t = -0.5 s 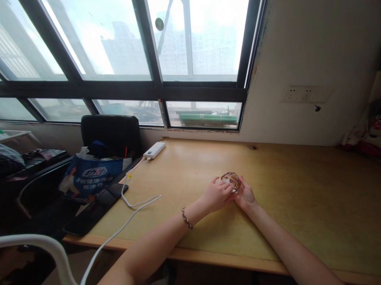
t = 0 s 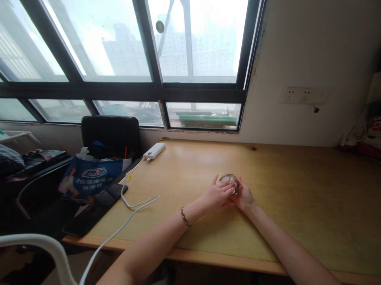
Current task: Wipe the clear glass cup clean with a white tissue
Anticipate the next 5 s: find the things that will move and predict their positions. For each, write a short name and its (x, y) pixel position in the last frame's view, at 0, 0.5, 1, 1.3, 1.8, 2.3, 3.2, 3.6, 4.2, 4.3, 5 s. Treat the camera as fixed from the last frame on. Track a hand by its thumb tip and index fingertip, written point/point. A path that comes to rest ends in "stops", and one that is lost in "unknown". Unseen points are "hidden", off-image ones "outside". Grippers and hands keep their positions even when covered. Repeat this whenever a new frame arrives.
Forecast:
clear glass cup: (229, 184) (230, 185) (230, 185) (231, 185) (236, 182) (232, 183) (229, 182) (226, 179) (237, 176) (245, 172) (283, 164)
white tissue: (227, 181) (225, 182) (228, 182) (229, 189) (226, 176) (224, 180) (219, 187) (216, 186) (223, 184) stops
left hand: (235, 205)/(236, 191) (235, 200)/(230, 189) (235, 201)/(239, 190) (229, 191)/(229, 196) (226, 187)/(231, 177) (233, 195)/(230, 176) (224, 182)/(227, 179) (218, 177)/(220, 177) (223, 181)/(226, 180) (224, 182)/(227, 182) (222, 178)/(226, 180)
right hand: (237, 178)/(230, 178) (237, 177)/(231, 176) (237, 178)/(230, 178) (237, 178)/(230, 177) (244, 176)/(238, 174) (242, 176)/(232, 176) (239, 175)/(231, 179) (234, 182)/(233, 175) (232, 183)/(232, 179) (240, 178)/(240, 174) (280, 169)/(280, 166)

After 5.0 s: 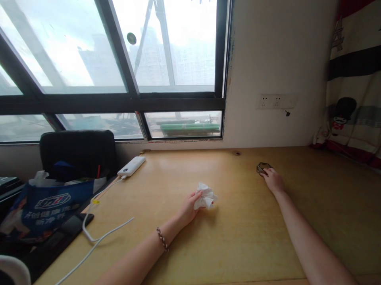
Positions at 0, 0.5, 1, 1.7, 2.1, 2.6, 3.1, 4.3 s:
white tissue: (205, 197) (205, 196) (206, 204) (213, 207) (214, 211) (211, 193) (209, 195) (214, 197)
left hand: (202, 192)/(208, 192) (201, 190)/(208, 191) (209, 205)/(213, 200) (205, 197)/(209, 200) (207, 204)/(211, 204) (199, 191)/(205, 191) (205, 199)/(208, 197) (200, 200)/(201, 200)
right hand: (263, 173)/(262, 170) (263, 171)/(265, 165) (207, 200)/(207, 199) (218, 194)/(218, 195) (218, 194)/(218, 193) (218, 194)/(217, 196) (219, 193)/(216, 194) (225, 191)/(224, 196)

